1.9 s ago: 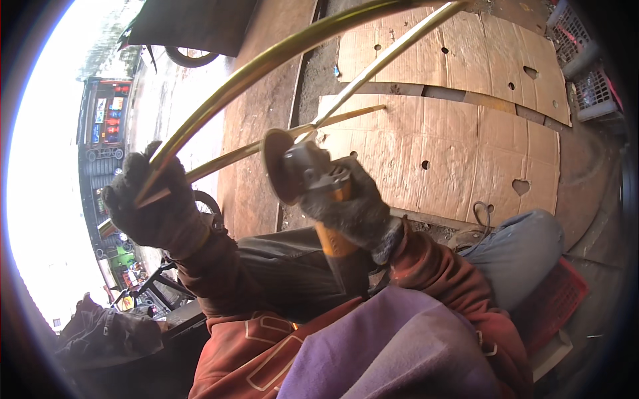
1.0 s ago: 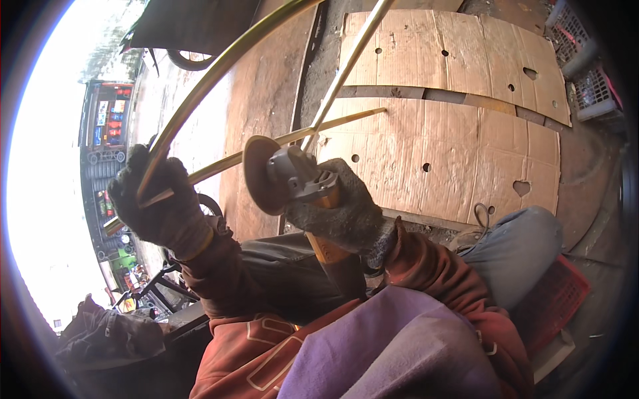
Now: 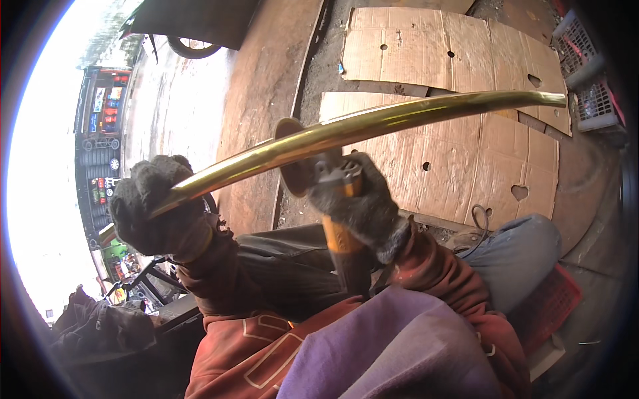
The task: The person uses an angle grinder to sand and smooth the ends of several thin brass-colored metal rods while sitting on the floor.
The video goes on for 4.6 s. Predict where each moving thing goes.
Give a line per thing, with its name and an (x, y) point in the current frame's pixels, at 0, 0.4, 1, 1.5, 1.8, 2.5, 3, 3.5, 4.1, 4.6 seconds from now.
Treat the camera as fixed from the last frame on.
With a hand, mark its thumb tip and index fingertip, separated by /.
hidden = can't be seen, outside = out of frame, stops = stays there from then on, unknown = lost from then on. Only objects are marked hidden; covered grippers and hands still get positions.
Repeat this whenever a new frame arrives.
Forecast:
yellow and gray angle grinder: (337, 199) (331, 203) (341, 197) (339, 196) (342, 195) (532, 183) (447, 175) (409, 152) (384, 153) (380, 148)
welded brass rod frame: (305, 142) (295, 136) (300, 136) (305, 135) (303, 121) (273, 120) (243, 147) (230, 152) (277, 119) (288, 111)
left hand: (125, 195)/(149, 209) (121, 195)/(142, 212) (113, 201)/(134, 219) (114, 193)/(135, 211) (142, 176)/(145, 174) (135, 122)/(147, 108) (153, 117)/(167, 65) (172, 137)/(180, 77) (123, 154)/(129, 115) (120, 148)/(124, 114)
right hand: (312, 201)/(325, 173) (300, 210)/(321, 172) (310, 196)/(330, 171) (310, 194)/(329, 171) (316, 194)/(333, 171) (570, 153)/(547, 136) (414, 194)/(428, 131) (388, 177)/(400, 118) (359, 174)/(375, 127) (354, 161)/(368, 122)

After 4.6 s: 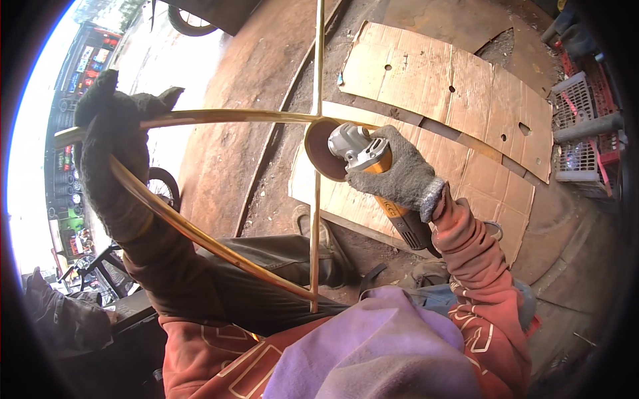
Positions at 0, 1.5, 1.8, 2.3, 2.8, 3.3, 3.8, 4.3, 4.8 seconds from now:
yellow and gray angle grinder: (375, 172) (361, 172) (371, 181) (375, 173) (408, 212) (344, 220) (341, 222) (343, 222) (344, 232)
welded brass rod frame: (298, 118) (280, 117) (288, 118) (291, 117) (349, 83) (303, 134) (290, 151) (290, 152) (287, 162)
left hand: (93, 123)/(107, 79) (97, 121)/(115, 76) (98, 127)/(113, 78) (98, 111)/(118, 67) outside (118, 105)/(134, 112) (149, 151)/(145, 155) (141, 161)/(140, 170) (121, 191)/(134, 196)
right hand: (349, 182)/(366, 142) (336, 179)/(353, 139) (346, 187)/(362, 151) (349, 175)/(364, 146) (397, 185)/(400, 174) (330, 200)/(341, 184) (321, 210)/(339, 188) (320, 211)/(336, 185) (325, 219)/(339, 198)

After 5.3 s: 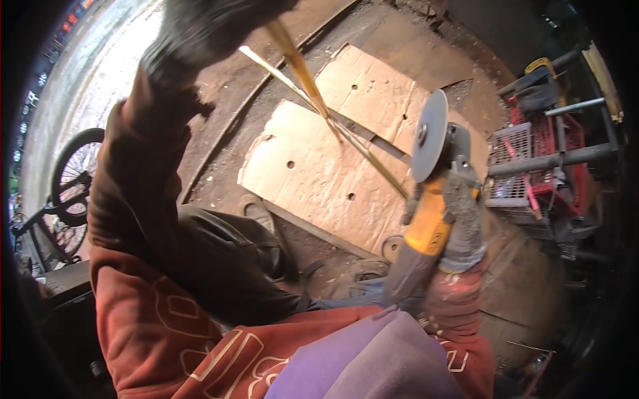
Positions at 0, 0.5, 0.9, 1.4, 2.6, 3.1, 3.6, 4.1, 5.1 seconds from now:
yellow and gray angle grinder: (429, 214) (410, 174) (440, 183) (443, 202) (423, 200) (419, 205) (388, 212) (324, 208) (312, 187)
welded brass rod frame: (319, 105) (328, 89) (310, 89) (286, 75) (273, 135) (311, 141) (309, 47) (224, 92) (177, 108)
left hand: outside outside outside (292, 13)/(292, 39) (307, 68)/(316, 68) outside/(229, 4) outside (148, 31)/(138, 35) (78, 33)/(89, 63)
right hand: (436, 185)/(439, 164) (394, 194)/(411, 152) (418, 173)/(439, 145) (468, 175)/(456, 172) (436, 166)/(433, 159) (429, 170)/(426, 166) (388, 179)/(388, 182) (317, 181)/(326, 182) (306, 166)/(313, 169)

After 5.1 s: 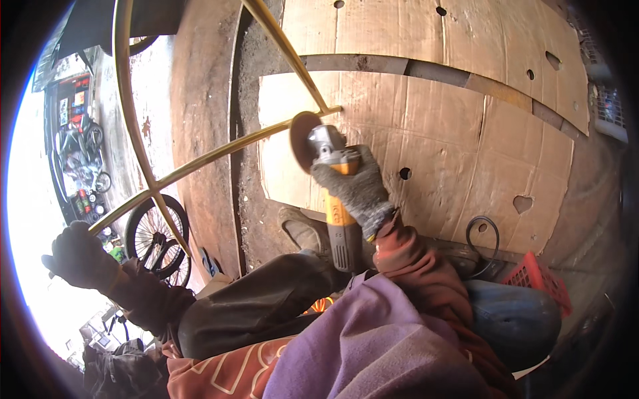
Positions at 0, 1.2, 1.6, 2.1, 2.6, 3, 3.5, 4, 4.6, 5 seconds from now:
yellow and gray angle grinder: (337, 190) (333, 201) (334, 218) (339, 198) (342, 194) (341, 195) (340, 194) (313, 209) (333, 201) (338, 200)
welded brass rod frame: (156, 187) (164, 189) (171, 192) (158, 203) (153, 205) (152, 200) (151, 199) (154, 202) stops
left hand: (51, 256)/(71, 257) (51, 275)/(70, 269) (54, 282)/(71, 275) (46, 284)/(64, 280) (45, 286)/(63, 281) (53, 256)/(71, 255) (72, 228)/(75, 245) (55, 262)/(73, 258) (54, 288)/(65, 270) (52, 274)/(70, 260)
right hand: (315, 168)/(334, 158) (305, 183)/(328, 164) (311, 202)/(329, 184) (314, 181)/(334, 165) (320, 174)/(336, 164) (319, 177)/(339, 164) (320, 174)/(339, 162) (290, 202)/(309, 176) (304, 194)/(321, 174) (307, 190)/(325, 172)

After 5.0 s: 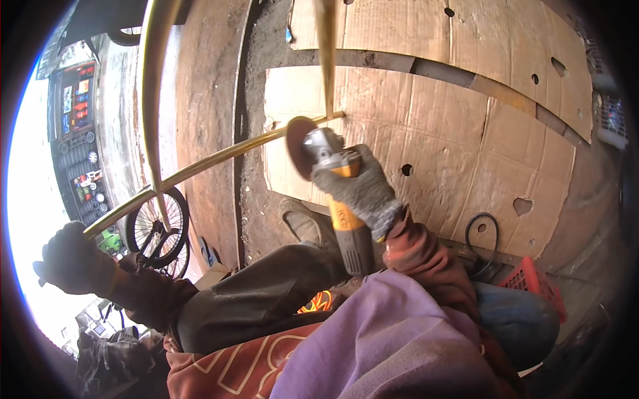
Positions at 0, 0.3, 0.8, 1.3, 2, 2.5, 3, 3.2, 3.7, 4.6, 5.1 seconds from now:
yellow and gray angle grinder: (341, 192) (329, 193) (329, 191) (321, 189) (336, 192) (347, 188) (354, 191) (358, 191) (351, 196) (319, 197) (298, 202)
welded brass rod frame: (159, 187) (159, 184) (162, 183) (163, 184) (166, 185) (170, 189) (180, 189) (180, 192) (180, 195) (166, 182) (168, 186)
left hand: (49, 256)/(68, 242) (55, 231)/(74, 232) (89, 217)/(93, 221) (92, 211)/(96, 217) (58, 245)/(76, 244) (55, 253)/(66, 240) (54, 256)/(66, 247) (56, 257)/(68, 250) (62, 245)/(72, 243) (85, 212)/(87, 219) (71, 232)/(85, 232)
right hand: (312, 180)/(330, 164) (307, 176)/(326, 161) (304, 177)/(322, 164) (302, 178)/(321, 162) (313, 181)/(333, 166) (321, 172)/(341, 160) (336, 164)/(350, 155) (337, 165)/(351, 156) (326, 177)/(341, 163) (295, 190)/(316, 170) (278, 206)/(301, 175)

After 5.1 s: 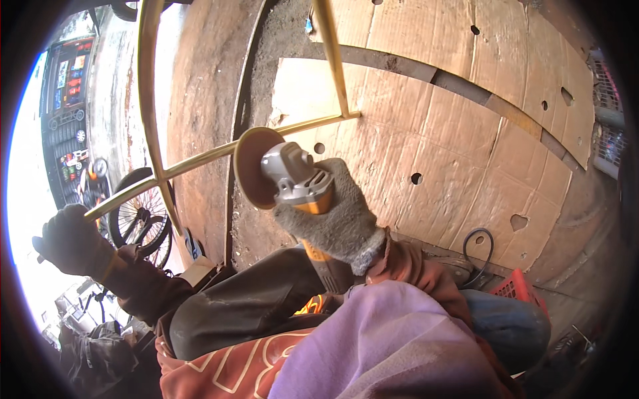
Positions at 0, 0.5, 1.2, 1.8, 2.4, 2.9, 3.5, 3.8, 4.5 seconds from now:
yellow and gray angle grinder: (308, 204) (327, 202) (319, 210) (317, 211) (314, 203) (341, 190) (403, 188) (560, 187) (524, 252)
welded brass rod frame: (161, 177) (172, 175) (176, 182) (176, 177) (162, 175) (162, 168) (176, 146) (123, 233) (301, 157)
left hand: (52, 225)/(67, 225) (31, 261)/(53, 268) (37, 278)/(60, 282) (40, 259)/(61, 254) (60, 217)/(78, 221) (81, 201)/(82, 204) (46, 211)/(58, 209) unknown
right hand: (287, 207)/(311, 175) (305, 199)/(328, 170) (288, 221)/(313, 173) (295, 208)/(320, 176) (291, 197)/(315, 170) (320, 172)/(342, 158) (418, 139)/(417, 139) (613, 159)/(586, 138) (536, 216)/(533, 199)

